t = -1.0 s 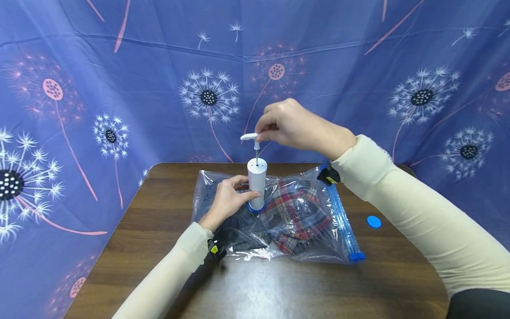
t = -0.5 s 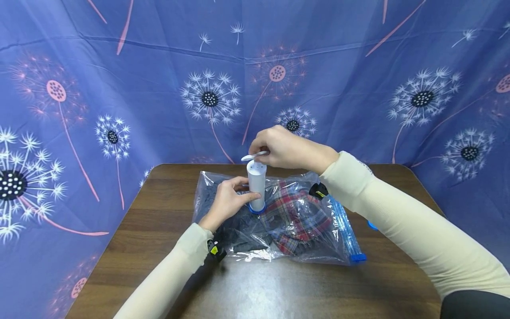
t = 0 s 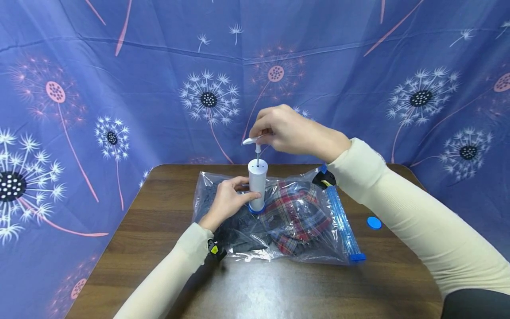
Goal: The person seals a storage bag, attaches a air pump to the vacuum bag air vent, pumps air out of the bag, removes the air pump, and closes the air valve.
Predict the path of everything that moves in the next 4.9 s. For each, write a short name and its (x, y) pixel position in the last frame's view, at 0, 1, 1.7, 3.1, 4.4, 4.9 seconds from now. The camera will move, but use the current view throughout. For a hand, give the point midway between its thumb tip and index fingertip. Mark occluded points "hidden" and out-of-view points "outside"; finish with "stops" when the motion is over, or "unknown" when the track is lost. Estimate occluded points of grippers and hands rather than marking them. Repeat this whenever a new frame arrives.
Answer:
right hand: (258, 139) (256, 143) (258, 152) (256, 156) (262, 78) (258, 99)

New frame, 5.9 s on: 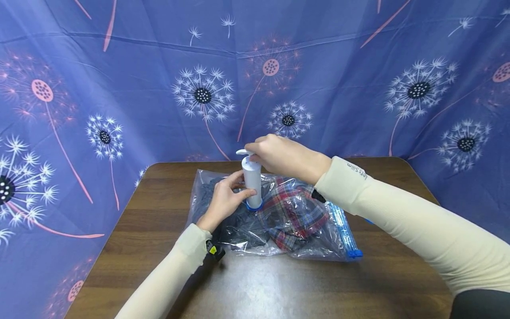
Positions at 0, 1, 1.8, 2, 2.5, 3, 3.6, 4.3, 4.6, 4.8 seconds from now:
right hand: (253, 157) (248, 134) (247, 75) (249, 86) (253, 145) (255, 158) (252, 159) (249, 93) (249, 82) (247, 90)

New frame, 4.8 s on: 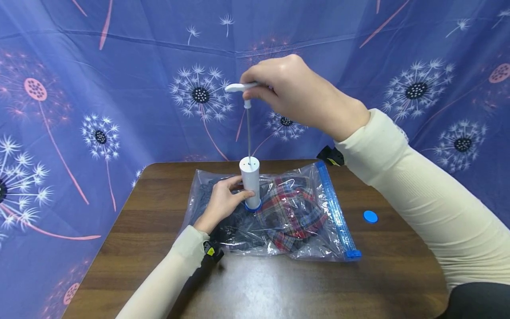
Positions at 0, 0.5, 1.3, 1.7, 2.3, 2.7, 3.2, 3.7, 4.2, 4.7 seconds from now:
right hand: (247, 89) (246, 143) (252, 160) (251, 146) (246, 111) (244, 107) (251, 156) (251, 163) (250, 153) (239, 100)

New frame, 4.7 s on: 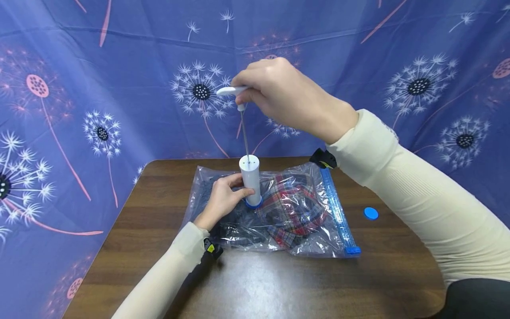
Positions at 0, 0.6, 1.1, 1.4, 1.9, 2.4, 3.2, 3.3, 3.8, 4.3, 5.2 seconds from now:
right hand: (238, 96) (243, 99) (251, 156) (253, 160) (252, 155) (244, 97) (249, 109) (250, 122) (254, 156) (251, 161) (239, 79)

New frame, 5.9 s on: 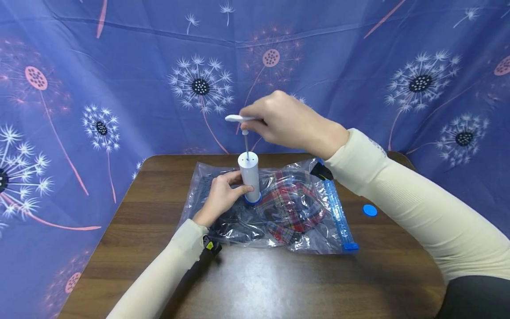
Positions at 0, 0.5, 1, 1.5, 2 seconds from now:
right hand: (244, 123) (251, 157) (253, 158) (244, 109) (244, 82)

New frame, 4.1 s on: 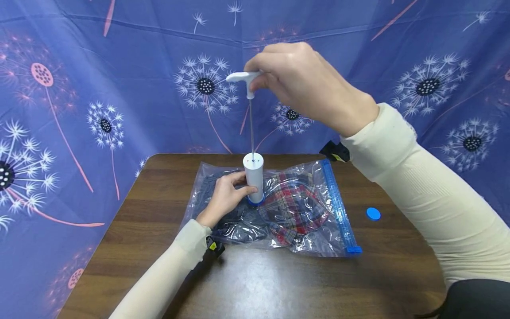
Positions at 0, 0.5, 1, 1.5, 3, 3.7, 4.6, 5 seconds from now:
right hand: (252, 83) (257, 82) (257, 129) (257, 156) (253, 77) (252, 98) (257, 155) (257, 160)

